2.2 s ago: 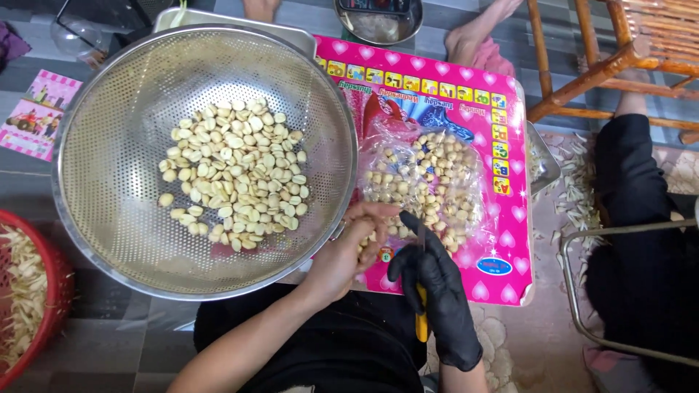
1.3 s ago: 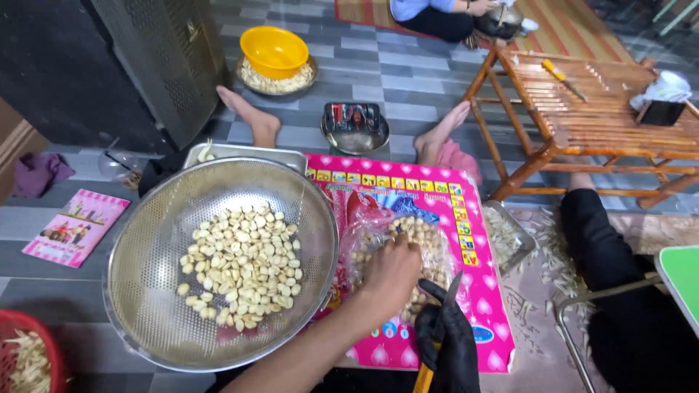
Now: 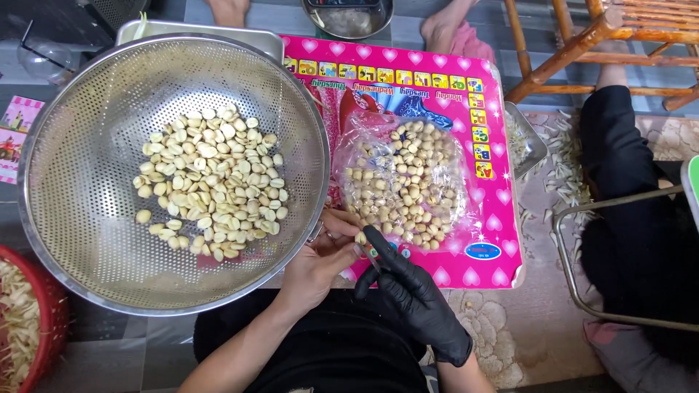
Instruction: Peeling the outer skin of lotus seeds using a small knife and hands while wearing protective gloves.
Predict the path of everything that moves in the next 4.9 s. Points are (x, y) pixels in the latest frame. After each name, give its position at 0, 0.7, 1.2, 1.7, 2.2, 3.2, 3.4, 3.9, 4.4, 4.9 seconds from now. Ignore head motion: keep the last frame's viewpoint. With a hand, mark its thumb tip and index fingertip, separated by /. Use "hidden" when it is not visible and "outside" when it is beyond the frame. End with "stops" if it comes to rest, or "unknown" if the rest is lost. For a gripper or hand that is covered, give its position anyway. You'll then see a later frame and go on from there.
small knife with yellow handle: (395, 286) (392, 286) (390, 285) (391, 286) (407, 288) (438, 216) (437, 217) (414, 257) (407, 256) (388, 282)
pale lotus seed: hidden hidden hidden hidden hidden hidden hidden (380, 246) (371, 237) (365, 246)
left hand: (362, 249)/(355, 234) (359, 243)/(354, 228) (360, 251)/(353, 230) (359, 248)/(360, 235) (353, 240)/(357, 226) (283, 294)/(284, 321) (385, 300)/(394, 292) (383, 260)/(379, 237) (370, 249)/(371, 232) (365, 256)/(358, 248)
right hand: (377, 280)/(366, 235) (382, 276)/(367, 233) (381, 281)/(366, 239) (384, 279)/(371, 239) (398, 269)/(380, 231) (408, 209)/(417, 193) (407, 206)/(409, 202) (395, 245)/(393, 238) (379, 245)/(380, 231) (383, 282)/(372, 236)

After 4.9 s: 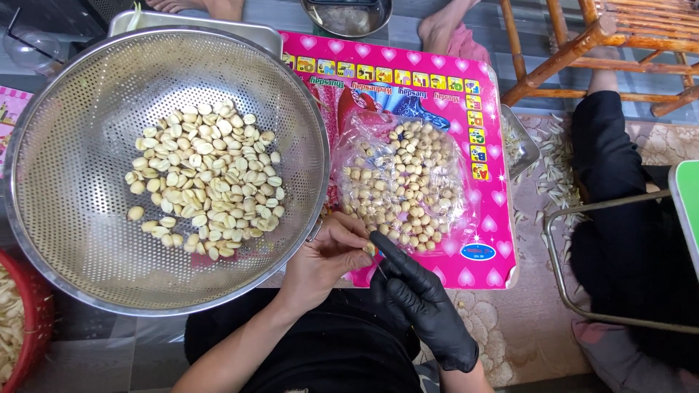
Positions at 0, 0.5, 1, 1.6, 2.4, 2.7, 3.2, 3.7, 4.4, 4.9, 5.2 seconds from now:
small knife with yellow handle: (391, 284) (400, 289) (393, 230) (436, 204) (399, 284) (399, 286) (399, 287) (405, 289) (428, 303) (379, 248) (412, 257)
pale lotus seed: hidden hidden hidden hidden (371, 245) (370, 238) (370, 240) (371, 245) (375, 268) hidden hidden
left hand: (369, 258)/(362, 250) (367, 249)/(367, 239) (273, 257)/(277, 253) (392, 246)/(399, 232) (371, 255)/(368, 241) (368, 250)/(374, 229) (371, 253)/(374, 233) (371, 258)/(374, 237) (371, 278)/(381, 256) (204, 306)/(217, 299) (249, 145)/(258, 144)
right hand: (386, 284)/(375, 237) (393, 272)/(383, 230) (377, 235)/(364, 185) (410, 199)/(415, 191) (390, 284)/(381, 238) (392, 282)/(382, 239) (394, 283)/(381, 242) (396, 285)/(381, 247) (434, 286)/(411, 242) (361, 244)/(333, 192) (408, 239)/(377, 197)

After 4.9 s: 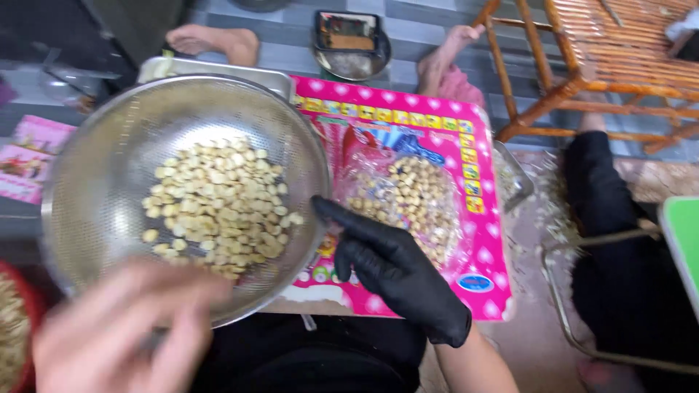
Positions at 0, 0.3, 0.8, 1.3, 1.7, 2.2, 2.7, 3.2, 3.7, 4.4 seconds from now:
small knife with yellow handle: (366, 257) (395, 263) (415, 272) (463, 275) (459, 260) (422, 273) (444, 278) (419, 282) (390, 310) (392, 307)
pale lotus seed: hidden hidden hidden hidden hidden hidden hidden (377, 270) (363, 263) (361, 259)
left hand: (208, 307)/(219, 300) (248, 168)/(256, 167) (235, 165)/(243, 171) (209, 158)/(218, 150) (217, 143)/(220, 142) (388, 340)/(384, 338) (386, 312)/(386, 312) (376, 279)/(373, 269) (365, 274)/(363, 262) (361, 272)/(360, 258)
right hand: (349, 253)/(323, 207) (390, 246)/(363, 210) (415, 253)/(389, 224) (471, 251)/(443, 227) (432, 248)/(433, 223) (399, 269)/(404, 263) (419, 261)/(429, 251) (386, 281)/(380, 258) (380, 302)/(372, 259) (381, 299)/(371, 260)

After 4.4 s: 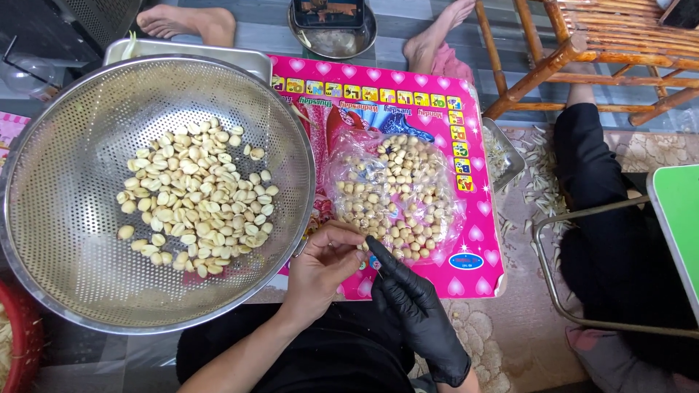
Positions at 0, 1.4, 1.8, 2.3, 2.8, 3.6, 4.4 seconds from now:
small knife with yellow handle: (393, 293) (430, 241) (432, 246) (412, 282) (412, 290) (412, 294) (417, 300)
left hand: (363, 259)/(362, 245) (352, 299)/(354, 300) (381, 265)/(389, 248) (372, 262)/(369, 249) (368, 262)/(373, 242) (371, 268)/(369, 249) (369, 268)/(368, 251)
right hand: (382, 285)/(373, 246) (403, 234)/(408, 216) (409, 247)/(410, 231) (416, 255)/(382, 232) (395, 288)/(381, 250) (396, 289)/(380, 257) (398, 297)/(380, 261)

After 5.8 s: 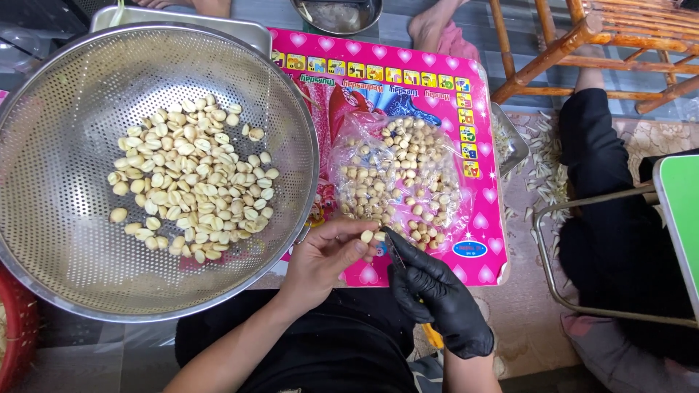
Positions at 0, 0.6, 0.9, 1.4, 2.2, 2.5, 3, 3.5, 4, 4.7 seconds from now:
small knife with yellow handle: (412, 288) (443, 231) (436, 218) (417, 265) (399, 281) (400, 281) (449, 228) (432, 261) (412, 272) (424, 287)
pale lotus seed: hidden hidden hidden hidden hidden hidden hidden (389, 245) (372, 240) (378, 249)
left hand: (366, 248)/(374, 226) (340, 224)/(359, 223) (356, 234)/(369, 227) (368, 250)/(374, 238) (360, 248)/(365, 231) (345, 229)/(366, 216) (341, 222)/(361, 239) (382, 255)/(383, 255) (367, 246)/(376, 238) (377, 261)/(379, 244)
right hand: (407, 272)/(387, 236) (415, 219)/(418, 201) (411, 206)/(416, 197) (378, 257)/(379, 238) (392, 278)/(379, 241) (393, 275)/(379, 234) (412, 215)/(420, 203) (400, 254)/(394, 236) (408, 260)/(382, 228) (407, 287)/(392, 250)

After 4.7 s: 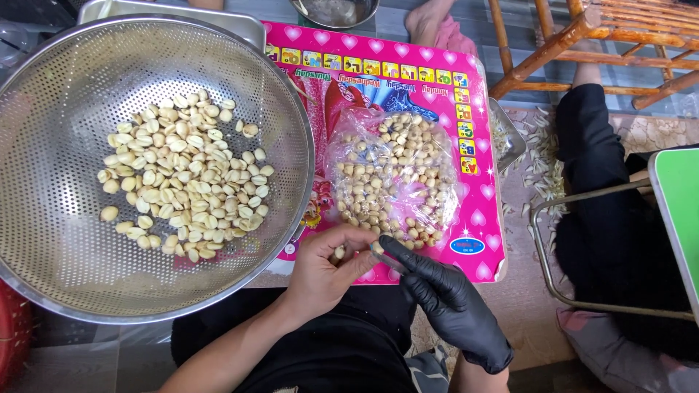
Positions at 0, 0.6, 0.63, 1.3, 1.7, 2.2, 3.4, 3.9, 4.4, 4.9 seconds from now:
small knife with yellow handle: (424, 286) (420, 282) (418, 282) (419, 256) (432, 224) (438, 224) (425, 262) (421, 258) (437, 197) (490, 190)
left hand: (376, 260)/(378, 243) (351, 246)/(367, 234) (348, 242)/(368, 233) (330, 213)/(365, 216) (341, 234)/(361, 216) (364, 242)/(373, 233) (370, 271)/(370, 264) (351, 231)/(362, 233) (344, 220)/(357, 243) (351, 222)/(361, 243)
right hand: (406, 286)/(391, 248) (406, 279)/(393, 240) (403, 278)/(389, 237) (399, 238)/(381, 221) (398, 214)/(405, 213) (400, 219)/(407, 220) (393, 269)/(382, 260) (379, 246)/(376, 242) (407, 187)/(415, 165) (471, 180)/(472, 163)

